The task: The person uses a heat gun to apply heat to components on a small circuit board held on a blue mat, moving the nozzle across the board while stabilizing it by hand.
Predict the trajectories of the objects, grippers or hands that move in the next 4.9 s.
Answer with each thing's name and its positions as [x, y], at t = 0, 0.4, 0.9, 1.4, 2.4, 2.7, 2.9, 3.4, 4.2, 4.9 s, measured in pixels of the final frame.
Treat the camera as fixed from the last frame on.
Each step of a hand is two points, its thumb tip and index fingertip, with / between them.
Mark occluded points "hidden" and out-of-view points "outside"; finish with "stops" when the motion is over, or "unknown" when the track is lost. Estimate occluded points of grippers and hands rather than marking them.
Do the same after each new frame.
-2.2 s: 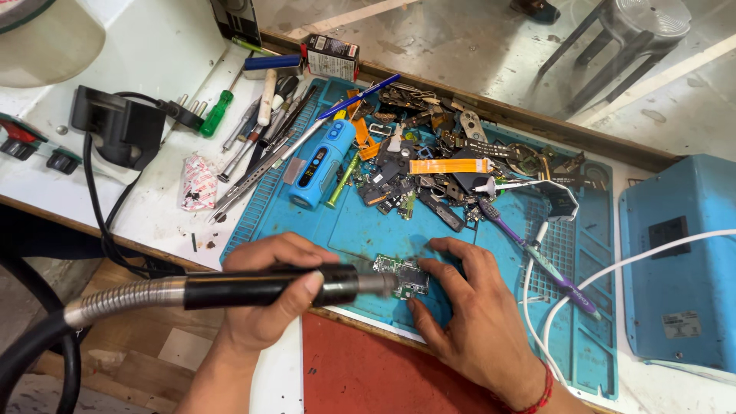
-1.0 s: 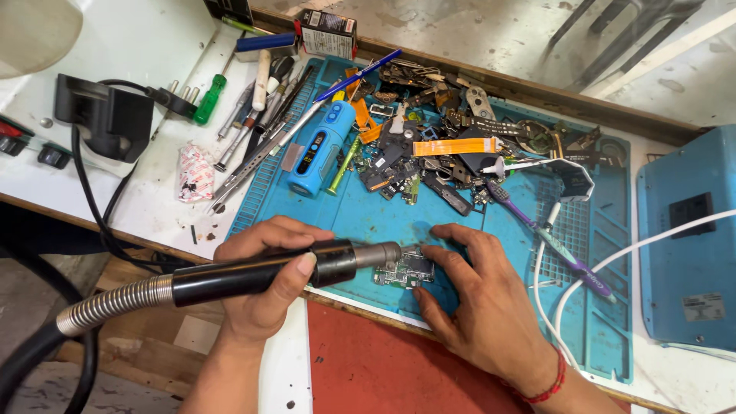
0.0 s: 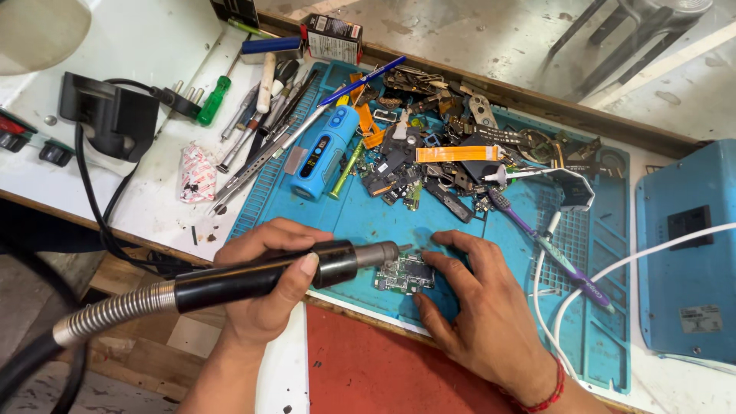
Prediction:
black hot air gun with hose: [253, 278] [253, 283] [253, 278] [257, 281] [260, 286] [260, 290] [263, 291] [261, 288] [262, 275] [259, 284]
left hand: [314, 265]/[311, 255] [313, 270]/[311, 255] [314, 268]/[312, 255] [318, 270]/[316, 256] [318, 276]/[316, 260] [318, 272]/[315, 260] [321, 278]/[318, 262] [316, 277]/[316, 261] [319, 266]/[316, 250] [314, 273]/[314, 255]

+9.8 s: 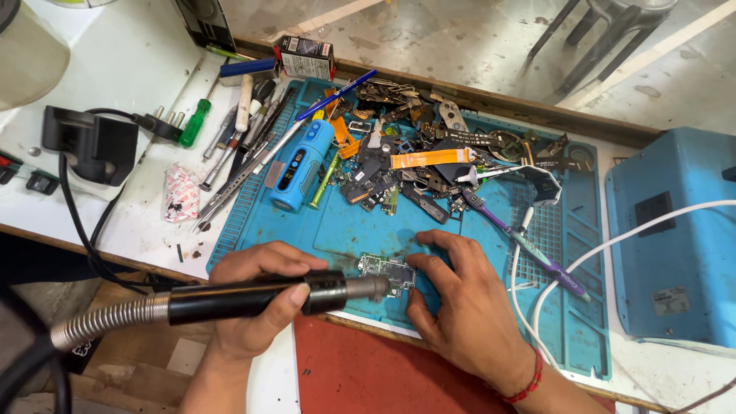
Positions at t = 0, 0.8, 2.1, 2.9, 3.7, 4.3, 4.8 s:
black hot air gun with hose: [246, 299] [245, 295] [241, 275] [245, 277] [238, 285] stops
left hand: [297, 285]/[298, 270] [294, 278]/[297, 266] [284, 261]/[286, 253] [289, 262]/[292, 256] [290, 271]/[295, 261] [288, 272]/[291, 258] [286, 267]/[288, 256]
right hand: [415, 295]/[413, 258] [416, 293]/[414, 255] [413, 281]/[411, 250] [418, 276]/[417, 249] [416, 297]/[415, 260] [411, 291]/[408, 255] [409, 290]/[405, 254]

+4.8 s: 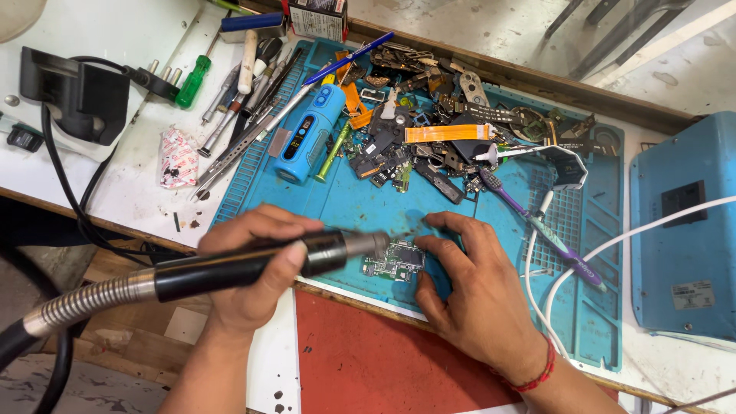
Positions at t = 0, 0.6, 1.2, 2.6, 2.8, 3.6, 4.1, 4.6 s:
right hand: [423, 280]/[421, 242] [422, 280]/[421, 243] [424, 281]/[422, 243] [422, 282]/[422, 244] [421, 281]/[423, 243] [409, 286]/[417, 236] stops

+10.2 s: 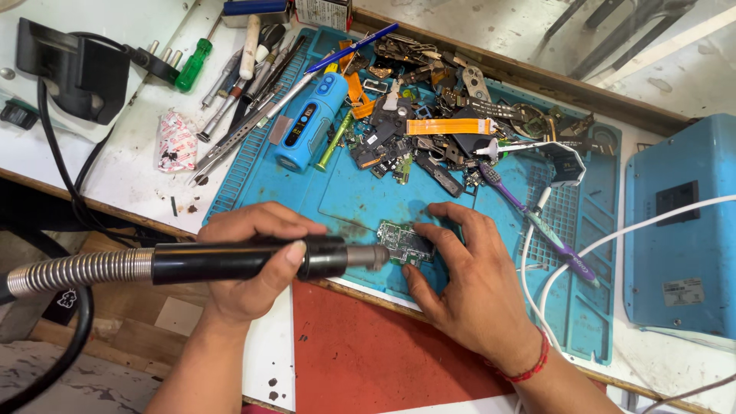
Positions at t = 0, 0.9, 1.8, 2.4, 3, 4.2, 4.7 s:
left hand: [298, 243]/[297, 232] [292, 240]/[293, 230] [296, 246]/[295, 235] [286, 244]/[288, 231] [286, 243]/[287, 228] [282, 240]/[282, 224] [298, 240]/[298, 229]

